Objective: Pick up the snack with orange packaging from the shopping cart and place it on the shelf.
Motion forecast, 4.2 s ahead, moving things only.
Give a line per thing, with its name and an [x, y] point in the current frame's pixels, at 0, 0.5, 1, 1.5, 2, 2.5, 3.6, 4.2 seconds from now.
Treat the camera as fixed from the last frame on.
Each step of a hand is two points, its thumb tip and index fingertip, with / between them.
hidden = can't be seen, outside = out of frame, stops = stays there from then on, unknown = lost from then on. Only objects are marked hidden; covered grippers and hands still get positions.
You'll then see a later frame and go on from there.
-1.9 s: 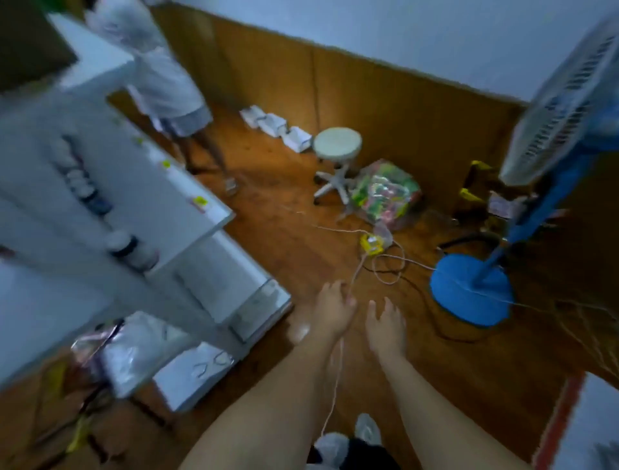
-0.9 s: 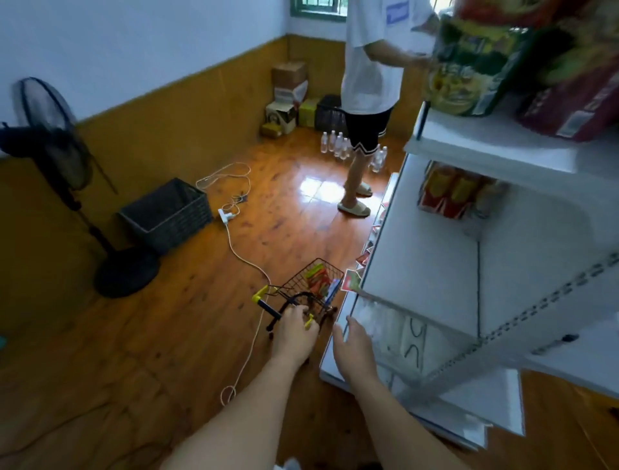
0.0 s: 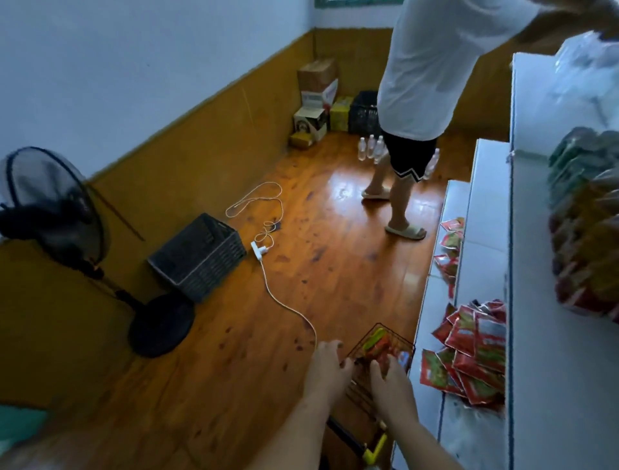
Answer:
orange and yellow chip bags bunch: [376, 344] [376, 344] [376, 344] [378, 341] [385, 343] [381, 343] [438, 345] outside
left hand: [348, 355]/[342, 339] [355, 309]/[354, 302] [364, 320]/[362, 320] [374, 340]/[369, 335] [383, 347]/[378, 344] [381, 349]/[375, 344] [437, 337]/[432, 318] outside
right hand: [372, 357]/[385, 352] [378, 333]/[385, 337] [378, 340]/[381, 345] [382, 341]/[378, 344] [380, 341]/[378, 343] [384, 342]/[376, 345] [460, 368]/[474, 381] outside

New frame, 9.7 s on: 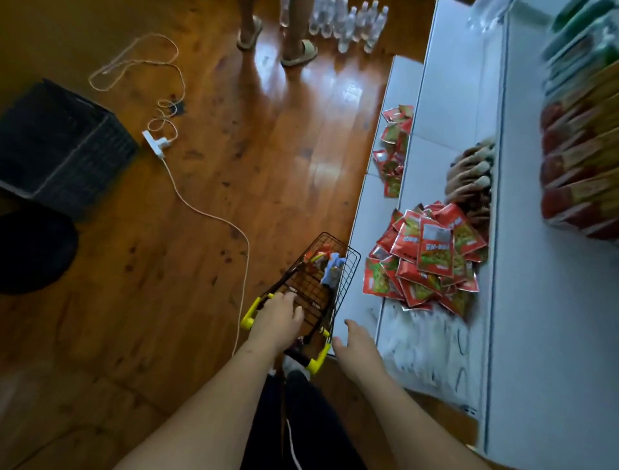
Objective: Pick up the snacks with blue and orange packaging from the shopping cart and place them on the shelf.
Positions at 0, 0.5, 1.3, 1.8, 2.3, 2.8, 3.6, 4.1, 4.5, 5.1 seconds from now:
blue and orange chip bags bunch: [328, 266] [330, 256] [313, 272] [324, 275] [337, 272] outside hidden hidden hidden outside
left hand: [300, 304]/[295, 291] [317, 260]/[320, 252] [308, 270]/[306, 273] [326, 252]/[314, 255] [344, 277]/[334, 265] outside unknown
right hand: [335, 333]/[344, 321] [323, 279]/[319, 262] [318, 271]/[319, 250] [323, 262]/[329, 257] [343, 270]/[350, 253] outside unknown

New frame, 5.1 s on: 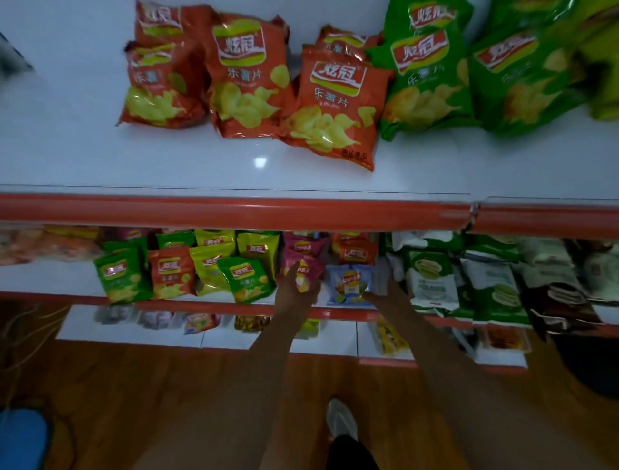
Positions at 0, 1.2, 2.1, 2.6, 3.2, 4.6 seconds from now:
blue and orange chip bags bunch: [350, 281] [350, 281] [350, 281] [332, 282] [340, 274] [258, 277]
green chip bag: [246, 278] [246, 278] [249, 266] [253, 278] stops
left hand: [320, 281]/[302, 262] [212, 334]/[192, 305] [268, 286]/[264, 259] [302, 329]/[306, 297] [336, 314]/[341, 289] [139, 323]/[145, 294]
right hand: [358, 292]/[386, 277] [237, 348]/[251, 306] [305, 271]/[316, 244] [337, 269]/[339, 245] [357, 254]/[367, 252] [148, 297]/[166, 274]

